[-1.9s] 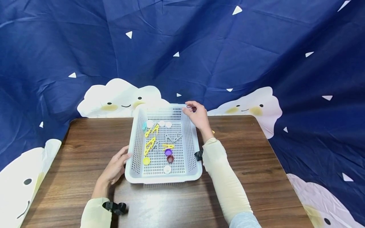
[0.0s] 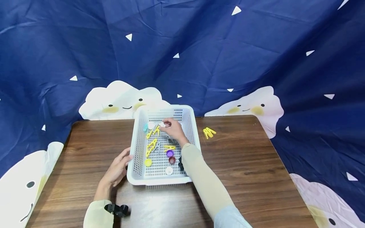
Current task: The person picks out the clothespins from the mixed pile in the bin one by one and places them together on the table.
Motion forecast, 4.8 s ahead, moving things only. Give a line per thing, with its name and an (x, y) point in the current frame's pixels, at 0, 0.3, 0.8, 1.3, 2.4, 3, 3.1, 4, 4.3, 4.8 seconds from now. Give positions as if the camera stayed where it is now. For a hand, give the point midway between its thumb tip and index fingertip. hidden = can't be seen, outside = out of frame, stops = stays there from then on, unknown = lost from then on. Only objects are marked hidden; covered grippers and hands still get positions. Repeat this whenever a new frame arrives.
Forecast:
yellow clothespin: (157, 130) (157, 130) (157, 130) (157, 130) (158, 129) (160, 127) (160, 126) (168, 118) (171, 117) (177, 113)
right hand: (166, 124) (163, 127) (161, 130) (160, 129) (162, 131) (163, 128) (164, 127) (172, 119) (174, 117) (180, 114)

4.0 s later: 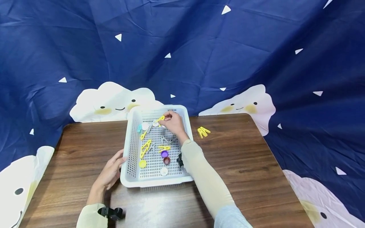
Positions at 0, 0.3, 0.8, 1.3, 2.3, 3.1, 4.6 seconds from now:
yellow clothespin: (161, 118) (164, 117) (170, 113) (176, 110) (190, 108) (200, 113) (211, 128)
right hand: (165, 119) (168, 117) (174, 114) (181, 110) (195, 107) (205, 112) (216, 127)

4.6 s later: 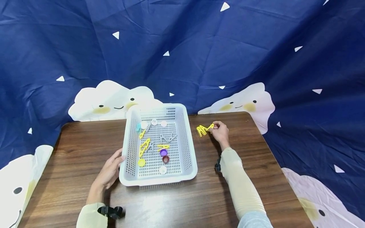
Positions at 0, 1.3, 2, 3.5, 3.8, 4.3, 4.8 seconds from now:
right hand: (216, 126) (217, 129) (213, 122) (195, 109) (190, 104) (179, 99) (172, 104)

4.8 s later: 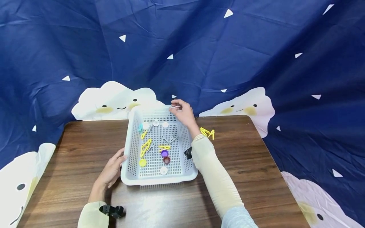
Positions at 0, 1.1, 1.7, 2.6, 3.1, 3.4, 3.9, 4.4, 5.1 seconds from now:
right hand: (174, 105) (164, 116) (162, 120) (158, 124) (157, 126) stops

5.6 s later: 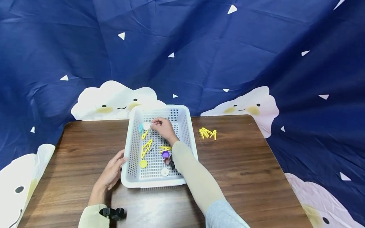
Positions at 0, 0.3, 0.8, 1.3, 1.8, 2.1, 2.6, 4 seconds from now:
grey clothespin: (153, 125) (153, 125) (156, 123) (161, 118) (167, 113) (171, 111) (175, 108) (195, 111)
right hand: (156, 124) (157, 122) (161, 118) (167, 114) (173, 109) (177, 109) (183, 106) (203, 110)

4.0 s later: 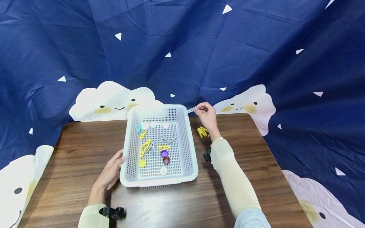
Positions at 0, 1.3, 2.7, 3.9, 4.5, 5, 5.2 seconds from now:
grey clothespin: (193, 110) (202, 122) (204, 126) stops
right hand: (201, 109) (209, 123) (213, 127) (211, 123) (206, 119) (203, 115) (201, 112)

